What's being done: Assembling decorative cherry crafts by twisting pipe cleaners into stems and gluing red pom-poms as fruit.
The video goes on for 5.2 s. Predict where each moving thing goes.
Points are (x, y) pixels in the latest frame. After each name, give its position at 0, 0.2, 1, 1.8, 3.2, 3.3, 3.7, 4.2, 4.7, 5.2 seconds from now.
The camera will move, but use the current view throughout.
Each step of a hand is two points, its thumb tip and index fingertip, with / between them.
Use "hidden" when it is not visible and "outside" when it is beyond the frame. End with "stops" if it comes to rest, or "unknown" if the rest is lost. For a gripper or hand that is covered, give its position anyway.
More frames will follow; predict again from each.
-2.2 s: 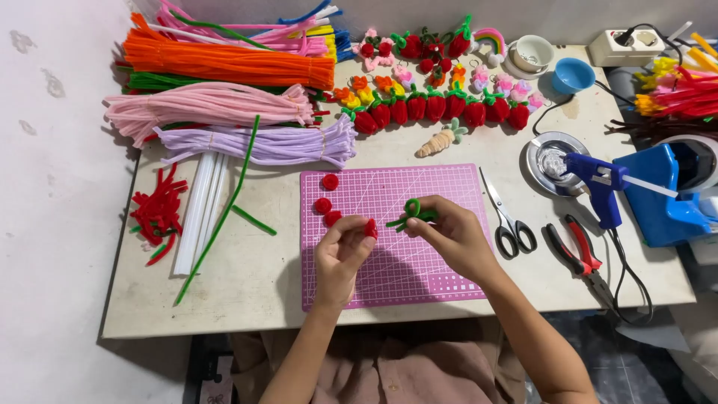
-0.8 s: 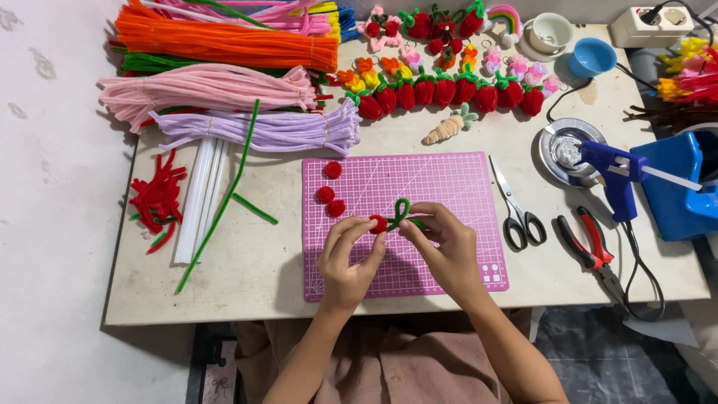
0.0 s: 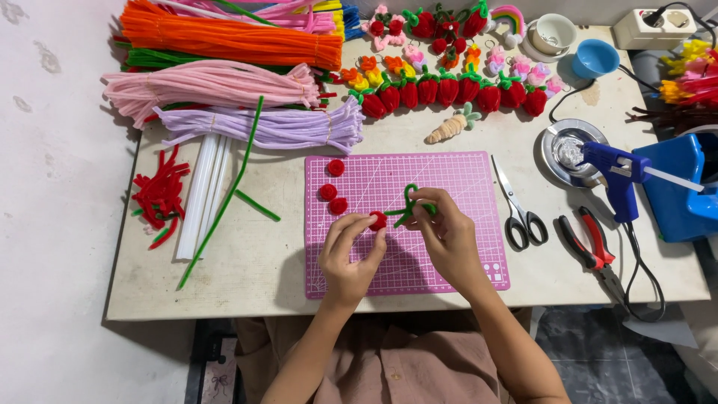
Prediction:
green looped pipe cleaner stem: (408, 206) (421, 208) (424, 213) (428, 210) (408, 217) (408, 217) (404, 255) (406, 252) (403, 214) (410, 199)
red fuzzy cherry half: (377, 221) (370, 219) (368, 220) (376, 223) (384, 227) (384, 227) (379, 244) (384, 243) (381, 228) (388, 211)
left hand: (384, 228)/(374, 219) (378, 228)/(367, 218) (377, 230)/(364, 218) (383, 233)/(373, 221) (389, 234)/(381, 225) (389, 234)/(381, 227) (380, 247)/(372, 259) (386, 248)/(376, 250) (387, 235)/(371, 236) (350, 223)/(347, 217)
right hand: (417, 209)/(411, 196) (415, 210)/(417, 201) (419, 224)/(421, 204) (433, 220)/(431, 205) (409, 227)/(422, 214) (409, 228)/(422, 215) (411, 252)/(414, 263) (416, 243)/(413, 250) (406, 225)/(412, 197) (411, 206)/(413, 182)

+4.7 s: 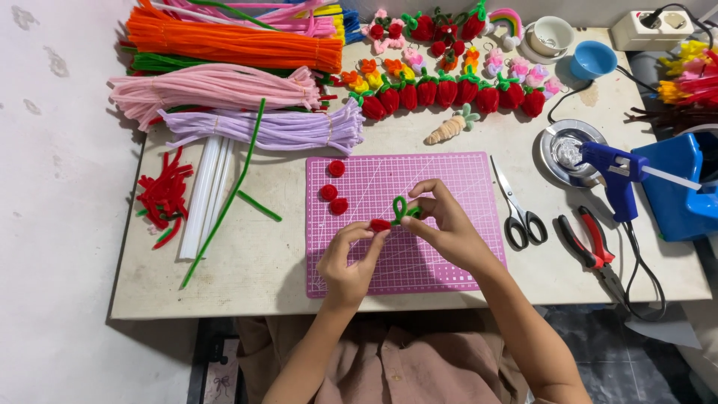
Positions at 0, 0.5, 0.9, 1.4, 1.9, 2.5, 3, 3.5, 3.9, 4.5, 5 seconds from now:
green looped pipe cleaner stem: (402, 212) (409, 198) (419, 197) (423, 208) (417, 208) (418, 206) (418, 205) (423, 204) (415, 213) (409, 206) (408, 199)
red fuzzy cherry half: (380, 226) (387, 209) (396, 203) (400, 204) (395, 214) (399, 229) (404, 229) (410, 228) (407, 238) (396, 229) (386, 215)
red fuzzy cherry half: (339, 205) (339, 205) (340, 207) (342, 211) (365, 199) (386, 217) (390, 222) (391, 224) (393, 232) (388, 230) (384, 207)
left hand: (386, 233)/(370, 233) (349, 221)/(346, 215) (346, 217)/(339, 203) (349, 211)/(346, 201) (366, 214)/(364, 192) (379, 217)/(382, 204) (385, 220)/(392, 213) (382, 230)/(390, 217) (388, 238)/(395, 226) (384, 222)/(397, 218) (394, 232)/(381, 197)
right hand: (405, 223)/(410, 196) (410, 205)/(412, 181) (418, 200)/(414, 192) (426, 205)/(418, 216) (421, 207)/(416, 205) (420, 214)/(412, 202) (424, 209)/(423, 196) (429, 206)/(428, 195) (422, 212)/(414, 204) (412, 209)/(409, 198) (405, 207)/(410, 194)

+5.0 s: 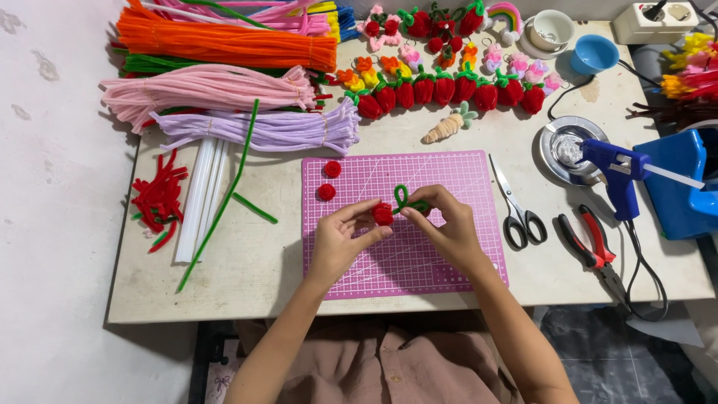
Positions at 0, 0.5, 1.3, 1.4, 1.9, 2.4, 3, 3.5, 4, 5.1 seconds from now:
green looped pipe cleaner stem: (406, 202) (404, 204) (404, 205) (404, 206) (403, 206) (409, 200) (408, 200) (402, 211) (402, 221) (401, 218)
red fuzzy cherry half: (384, 218) (383, 222) (380, 218) (380, 218) (380, 219) (383, 215) (382, 212) (376, 225) (377, 234) (378, 232)
red fuzzy cherry half: (381, 210) (381, 215) (379, 213) (379, 214) (379, 214) (383, 209) (382, 206) (375, 220) (376, 230) (377, 229)
left hand: (391, 235)/(379, 200) (393, 233)/(382, 211) (386, 224)/(380, 212) (387, 224)/(380, 211) (385, 226)/(381, 213) (388, 228)/(379, 204) (385, 224)/(378, 200) (385, 232)/(367, 215) (384, 241)/(369, 237) (385, 237)/(371, 233)
right hand: (402, 210)/(408, 197) (402, 209)/(406, 198) (400, 211)/(406, 200) (400, 212)/(406, 199) (400, 213)/(405, 201) (403, 209)/(406, 196) (401, 211)/(403, 189) (401, 222)/(405, 213) (397, 251)/(393, 230) (378, 262)/(387, 235)

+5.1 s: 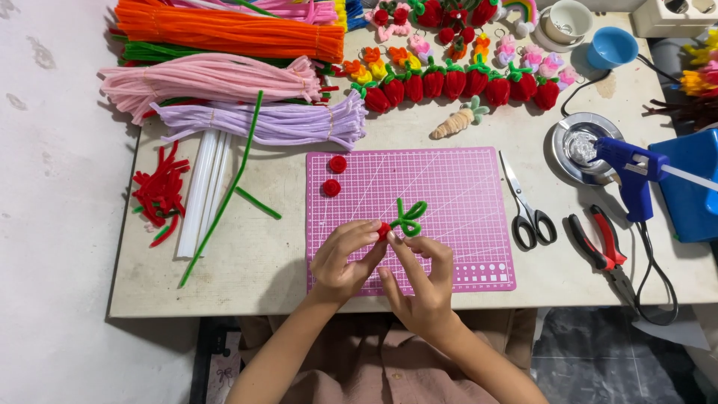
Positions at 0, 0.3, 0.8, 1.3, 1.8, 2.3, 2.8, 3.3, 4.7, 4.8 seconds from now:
green looped pipe cleaner stem: (407, 219) (405, 216) (406, 215) (404, 220) (403, 220) (406, 216) (388, 205) (405, 224) stops
red fuzzy cherry half: (384, 232) (384, 230) (386, 233) (379, 232) (380, 230) (380, 225) (374, 214) (394, 236) stops
red fuzzy cherry half: (383, 229) (383, 227) (385, 229) (378, 227) (379, 227) (378, 222) (373, 211) (394, 234) stops
left hand: (391, 238)/(376, 234) (389, 237)/(376, 234) (388, 244)/(374, 231) (389, 238)/(368, 217) (388, 234)/(371, 213) (389, 231)/(370, 206) (378, 219)/(373, 200) (401, 249)/(390, 222) (394, 228)/(390, 213) (390, 230)/(383, 213)
right hand: (383, 263)/(393, 236) (379, 264)/(389, 237) (367, 272)/(371, 248) (417, 241)/(417, 246) (401, 222)/(398, 235) (400, 221)/(395, 220) (452, 222)/(451, 248) (403, 231)/(396, 224) (410, 229)/(417, 228) (421, 224)/(429, 220)

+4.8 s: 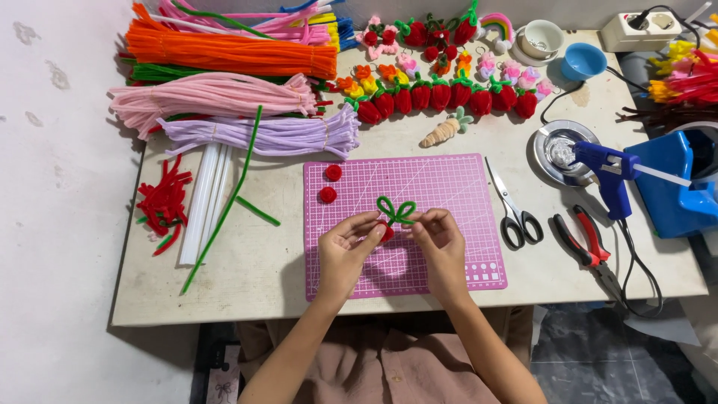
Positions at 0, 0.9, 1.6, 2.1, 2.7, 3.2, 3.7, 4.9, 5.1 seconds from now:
green looped pipe cleaner stem: (396, 212) (384, 211) stops
red fuzzy cherry half: (328, 194) (328, 194) (350, 201) (388, 203) (431, 231) (432, 230) (423, 218) stops
blue hot glue gun: (609, 171) (609, 171) (610, 169) (641, 161) (525, 263) (500, 257) (499, 255) (491, 250) (490, 251)
left hand: (384, 228)/(377, 212) (358, 210)/(348, 200) (358, 206)/(362, 191) (388, 213)/(391, 193) (424, 242)/(428, 216) (425, 243)/(427, 217) (420, 231)/(420, 209) (420, 233)/(417, 208) (417, 230)/(415, 206)
right hand: (413, 222)/(421, 219) (392, 209)/(386, 192) (587, 179)/(646, 178) (614, 167)/(621, 185) (504, 286)/(491, 256) (487, 275)/(477, 276) (480, 276)/(495, 273) (475, 275)/(469, 270) (475, 277)/(469, 272)

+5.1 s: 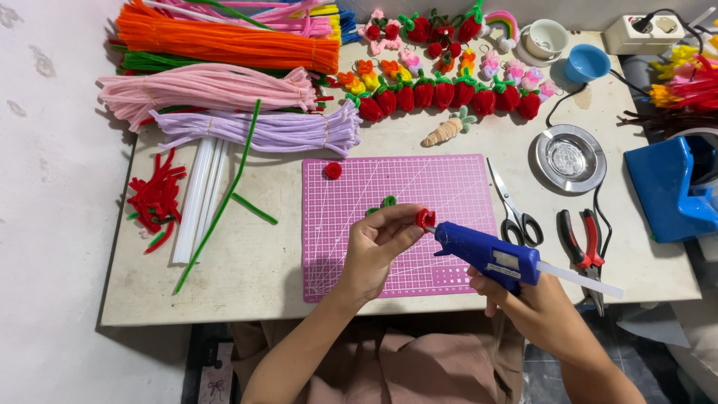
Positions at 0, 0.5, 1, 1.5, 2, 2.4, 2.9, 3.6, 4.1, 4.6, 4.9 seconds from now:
red fuzzy cherry half: (425, 219) (422, 219) (423, 220) (424, 223) (429, 230) (427, 228) (424, 226) (425, 224) (426, 224) (420, 219) (382, 212)
blue hot glue gun: (492, 255) (493, 256) (495, 251) (500, 249) (500, 250) (499, 247) (514, 240) (504, 255) (506, 247) (498, 244) (610, 185)
left hand: (420, 233)/(418, 208) (416, 232)/(415, 208) (415, 232)/(414, 209) (417, 233)/(419, 211) (419, 233)/(426, 215) (417, 233)/(423, 215) (414, 234)/(419, 213) (416, 235)/(416, 211) (414, 235)/(415, 213) (409, 231)/(408, 210) (372, 226)/(368, 202)
right hand: (477, 280)/(470, 275) (478, 278)/(472, 279) (479, 274)/(475, 276) (482, 270)/(478, 276) (483, 273)/(479, 276) (483, 270)/(478, 274) (493, 264)/(490, 262) (492, 279)/(484, 276) (489, 272)/(480, 261) (484, 271)/(481, 258) (588, 198)/(581, 187)

